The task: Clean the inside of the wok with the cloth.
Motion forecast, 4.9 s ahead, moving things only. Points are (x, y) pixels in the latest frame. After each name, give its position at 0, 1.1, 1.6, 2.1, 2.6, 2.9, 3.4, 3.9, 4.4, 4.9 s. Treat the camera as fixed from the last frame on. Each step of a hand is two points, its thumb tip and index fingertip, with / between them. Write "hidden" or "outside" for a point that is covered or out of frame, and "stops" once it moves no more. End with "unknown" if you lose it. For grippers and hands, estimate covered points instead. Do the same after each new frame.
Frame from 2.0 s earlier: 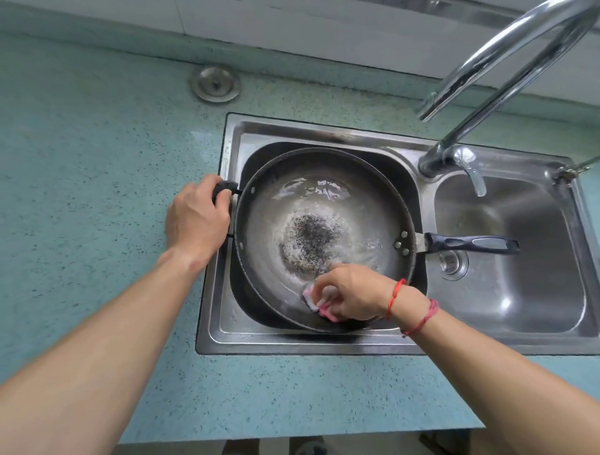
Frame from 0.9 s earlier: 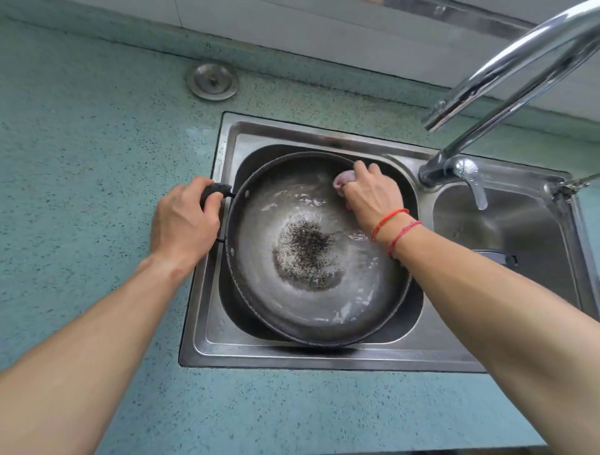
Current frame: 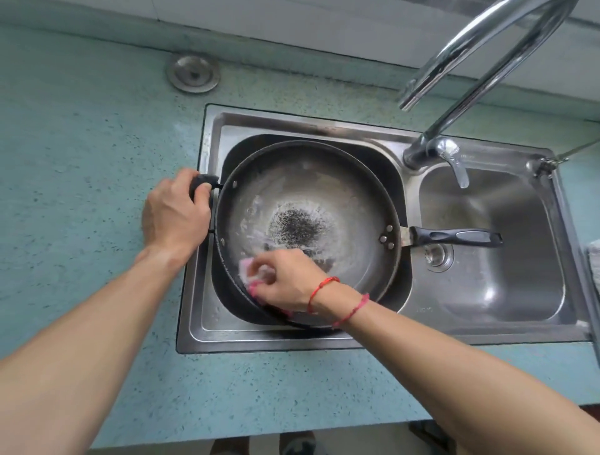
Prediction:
pink and white cloth: (253, 276) (321, 280) (267, 214) (334, 244) (278, 238) (320, 236) (249, 238) (343, 199) (279, 297) (286, 180)
right hand: (256, 285)/(252, 277) (326, 288)/(321, 287) (267, 220)/(265, 217) (338, 239)/(335, 241) (274, 245)/(273, 236) (326, 241)/(318, 235) (251, 239)/(243, 233) (346, 206)/(343, 199) (288, 296)/(277, 296) (277, 201)/(286, 170)

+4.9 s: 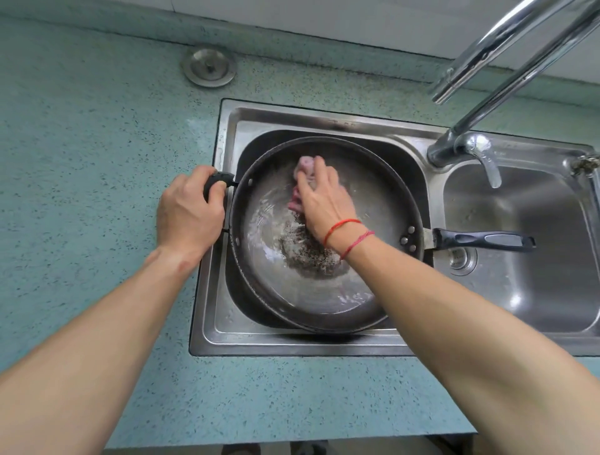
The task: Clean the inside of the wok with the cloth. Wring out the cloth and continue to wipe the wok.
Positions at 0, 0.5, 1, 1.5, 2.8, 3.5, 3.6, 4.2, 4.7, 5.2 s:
dark metal wok with black handles: (326, 235) (324, 236) (326, 236) (331, 240) (339, 242) stops
pink and white cloth: (302, 178) (351, 258) (329, 280) (370, 223) (367, 218) (352, 240) (349, 243) (357, 229) (357, 270) (350, 226)
left hand: (216, 179)/(216, 176) (217, 179)/(215, 175) (212, 179)/(198, 163) (268, 183)/(254, 151) (345, 235)/(378, 194) (335, 238)/(341, 226) (341, 241)/(339, 240) (351, 271)/(362, 245) (343, 243)/(370, 203) (334, 229)/(331, 231)
right hand: (293, 200)/(302, 167) (347, 270)/(351, 242) (332, 287)/(325, 276) (378, 247)/(370, 208) (358, 258)/(367, 243) (354, 248)/(365, 249) (355, 242)/(356, 240) (358, 244)/(353, 221) (359, 283)/(372, 264) (349, 230)/(370, 235)

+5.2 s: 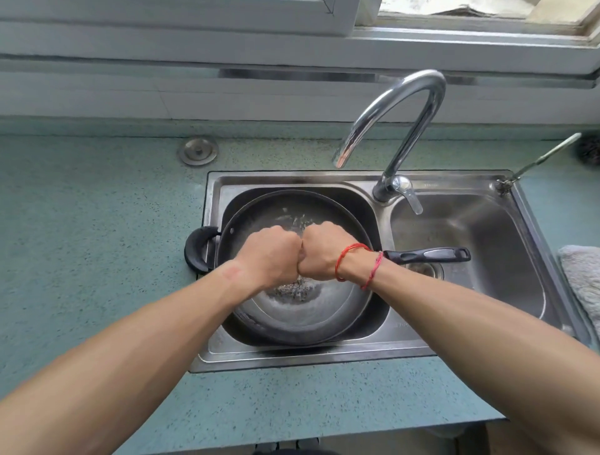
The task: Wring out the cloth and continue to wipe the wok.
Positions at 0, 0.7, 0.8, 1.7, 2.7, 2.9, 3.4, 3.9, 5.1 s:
dark metal wok with black handles: (295, 268) (295, 268) (295, 268) (295, 268) (296, 268) (295, 268) (296, 267) (295, 268) (296, 199)
pink and white cloth: (301, 255) (304, 240) (304, 240) (305, 256) (188, 227) (189, 229) (185, 226) (181, 225) (160, 180)
left hand: (290, 259)/(287, 260) (316, 272)/(293, 252) (316, 273)/(293, 250) (314, 276)/(314, 261) (197, 244)/(190, 245) (199, 244)/(192, 250) (199, 247)/(190, 252) (193, 252)/(185, 251) (187, 216)/(173, 202)
right hand: (301, 258)/(316, 260) (302, 237)/(319, 233) (303, 237)/(317, 232) (313, 257)/(303, 231) (406, 246)/(408, 238) (419, 255)/(419, 266) (410, 251)/(414, 253) (408, 253)/(413, 253) (431, 190)/(431, 201)

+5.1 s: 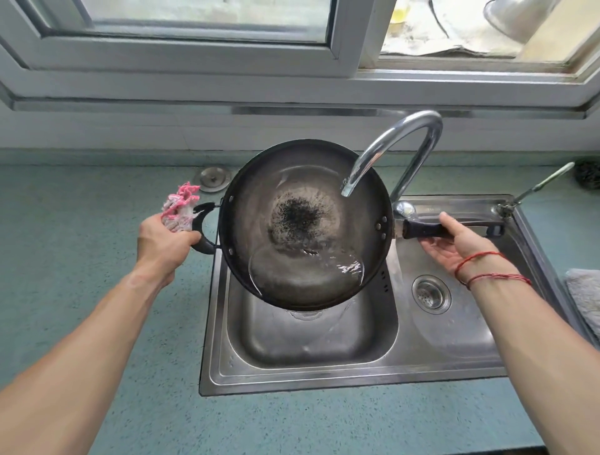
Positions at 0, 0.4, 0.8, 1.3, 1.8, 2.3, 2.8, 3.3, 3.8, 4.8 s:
dark metal wok with black handles: (306, 224) (305, 208) (300, 192) (289, 192) (284, 194) (295, 251) (304, 282) (305, 286) (306, 289) (301, 308)
pink and white cloth: (180, 207) (175, 204) (168, 195) (164, 207) (160, 205) (172, 226) (189, 249) (195, 251) (202, 252) (293, 265)
left hand: (203, 241)/(191, 228) (198, 232)/(185, 212) (189, 220)/(174, 198) (186, 230)/(169, 218) (183, 229)/(165, 214) (196, 254)/(188, 251) (204, 267)/(195, 267) (208, 270)/(198, 270) (214, 271)/(206, 263) (304, 288)/(294, 265)
right hand: (434, 216)/(434, 226) (434, 216)/(437, 218) (431, 212)/(432, 213) (418, 210)/(419, 206) (411, 205)/(414, 202) (412, 223)/(415, 227) (415, 269)/(419, 269) (414, 276)/(418, 273) (405, 273)/(400, 268) (296, 273)/(291, 273)

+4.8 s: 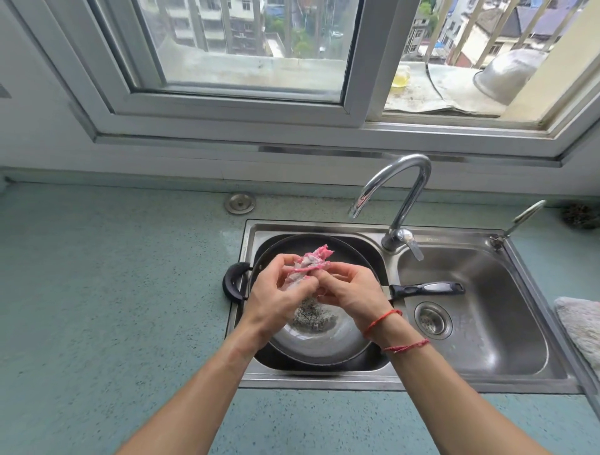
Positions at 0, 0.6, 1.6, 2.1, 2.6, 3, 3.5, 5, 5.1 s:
pink and white cloth: (309, 264) (314, 269) (308, 265) (308, 256) (313, 264) (308, 264) (309, 276) (302, 301) (301, 302)
left hand: (318, 280)/(310, 263) (283, 273)/(278, 250) (286, 240)/(289, 240) (315, 265)/(297, 230) (299, 254)/(291, 225) (291, 272)/(298, 250) (300, 260)/(302, 252) (239, 267)/(237, 264) (239, 266)/(238, 264)
right hand: (311, 270)/(307, 272) (338, 248)/(329, 250) (334, 250)/(322, 254) (333, 241)/(322, 244) (332, 257)/(331, 242) (318, 283)/(320, 246) (315, 273)/(312, 256) (316, 311)/(299, 289) (315, 312)/(298, 296)

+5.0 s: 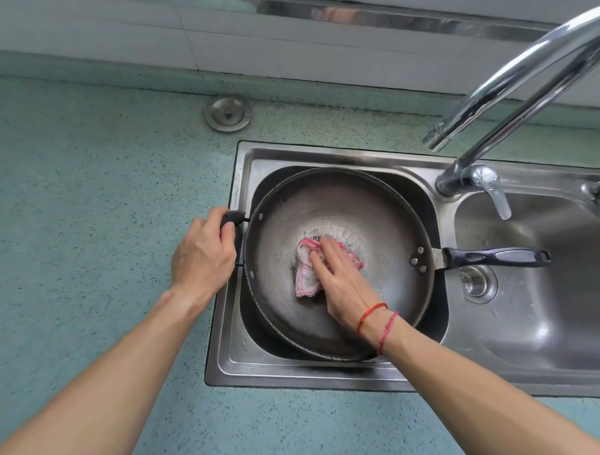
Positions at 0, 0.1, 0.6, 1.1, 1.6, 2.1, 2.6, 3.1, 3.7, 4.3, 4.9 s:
pink and white cloth: (319, 265) (318, 265) (304, 236) (348, 295) (301, 235) (352, 293) (303, 235) (314, 308) (370, 246) (262, 255) (254, 264)
left hand: (228, 219)/(227, 212) (228, 219)/(228, 213) (229, 220)/(229, 219) (228, 222)/(221, 225) stops
right hand: (338, 278)/(315, 247) (336, 280)/(314, 258) (317, 243)/(300, 233) (355, 296)/(353, 293) (317, 243)/(303, 241) (363, 297)/(361, 280) (313, 250)/(313, 254) (329, 318)/(321, 322) (379, 255)/(370, 244) (262, 261)/(265, 252) (243, 260)/(257, 264)

